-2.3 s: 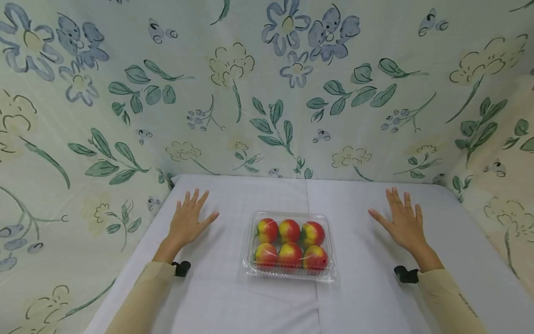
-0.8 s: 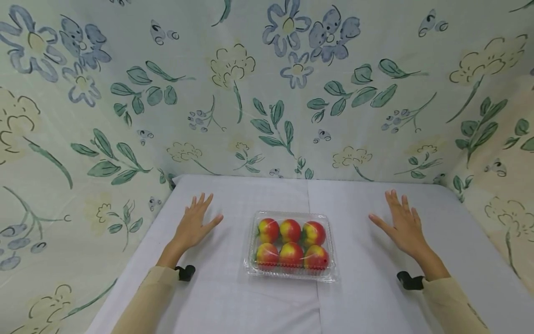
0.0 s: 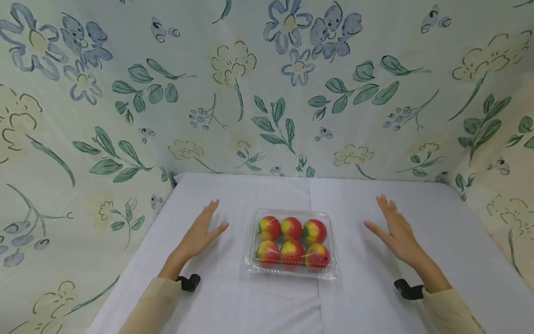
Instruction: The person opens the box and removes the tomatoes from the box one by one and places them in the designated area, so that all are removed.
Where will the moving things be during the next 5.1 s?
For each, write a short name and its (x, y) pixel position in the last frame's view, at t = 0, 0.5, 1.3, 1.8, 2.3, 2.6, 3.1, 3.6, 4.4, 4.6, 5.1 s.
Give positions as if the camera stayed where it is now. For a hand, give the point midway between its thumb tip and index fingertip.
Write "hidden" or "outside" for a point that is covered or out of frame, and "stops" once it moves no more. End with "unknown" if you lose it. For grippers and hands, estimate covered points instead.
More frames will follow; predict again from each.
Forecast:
left hand: (225, 212) (229, 219) (234, 228) (239, 233) (243, 238) (245, 242) (248, 247) (249, 252) (251, 260) stops
right hand: (379, 210) (374, 215) (358, 222) (346, 230) (334, 239) (326, 245) (314, 255) (304, 260) (293, 265) (292, 265) (288, 264)

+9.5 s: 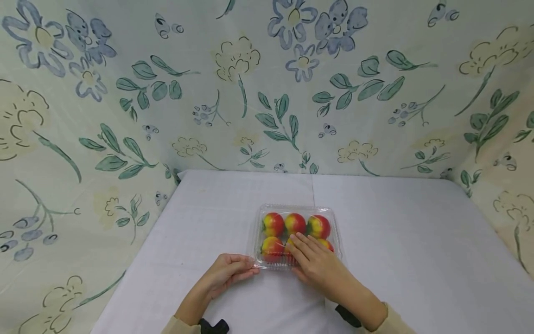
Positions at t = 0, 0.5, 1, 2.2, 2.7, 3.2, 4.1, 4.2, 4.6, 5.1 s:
right hand: (295, 261) (293, 257) (295, 253) (301, 241) (303, 234) (306, 223) (314, 214) (316, 213) (323, 210) (330, 204)

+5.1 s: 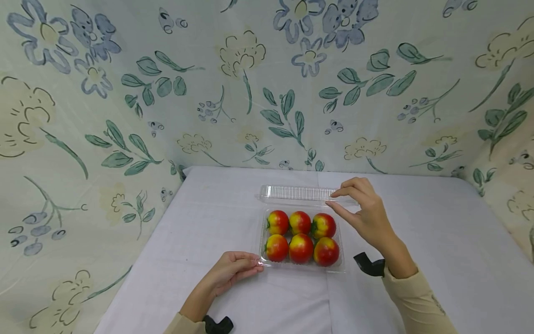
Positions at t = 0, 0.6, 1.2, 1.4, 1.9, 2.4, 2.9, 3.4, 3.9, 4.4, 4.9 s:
clear plastic clamshell box: (301, 227) (301, 224) (302, 223) (302, 222) (302, 221) (301, 218) (301, 216) (300, 214) stops
right hand: (336, 203) (350, 190) (356, 188) (356, 187) (356, 188) (353, 186) (351, 183) (350, 178) (348, 174) (345, 172) (342, 172)

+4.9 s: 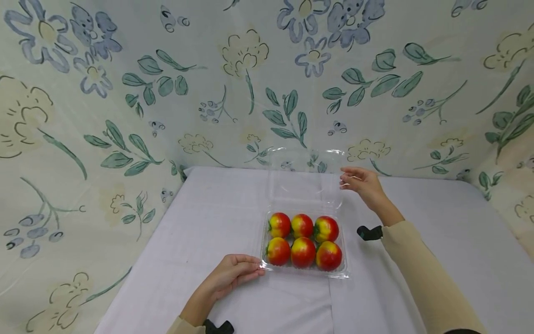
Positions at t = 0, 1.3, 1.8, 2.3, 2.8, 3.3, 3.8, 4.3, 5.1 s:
left hand: (263, 267) (263, 266) (262, 266) (262, 266) (263, 265) (262, 265) (256, 255) (254, 241) (258, 228)
right hand: (345, 174) (343, 180) (342, 185) (341, 187) (343, 188) (346, 188) (355, 187) (360, 189) (357, 194)

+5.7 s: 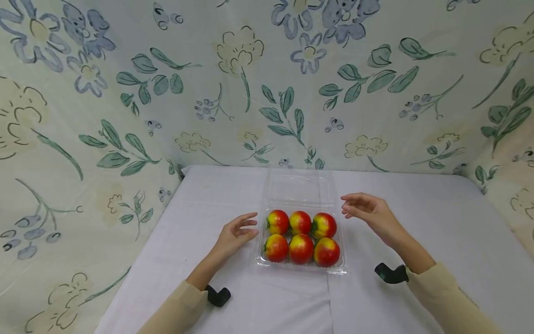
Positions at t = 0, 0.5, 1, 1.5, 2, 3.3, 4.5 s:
red and yellow tomato: (326, 252) (326, 252) (326, 252) (326, 252) (327, 251) (328, 252) (335, 243)
right hand: (348, 205) (341, 223) (338, 236) (334, 243) (330, 248) (329, 251) (343, 241)

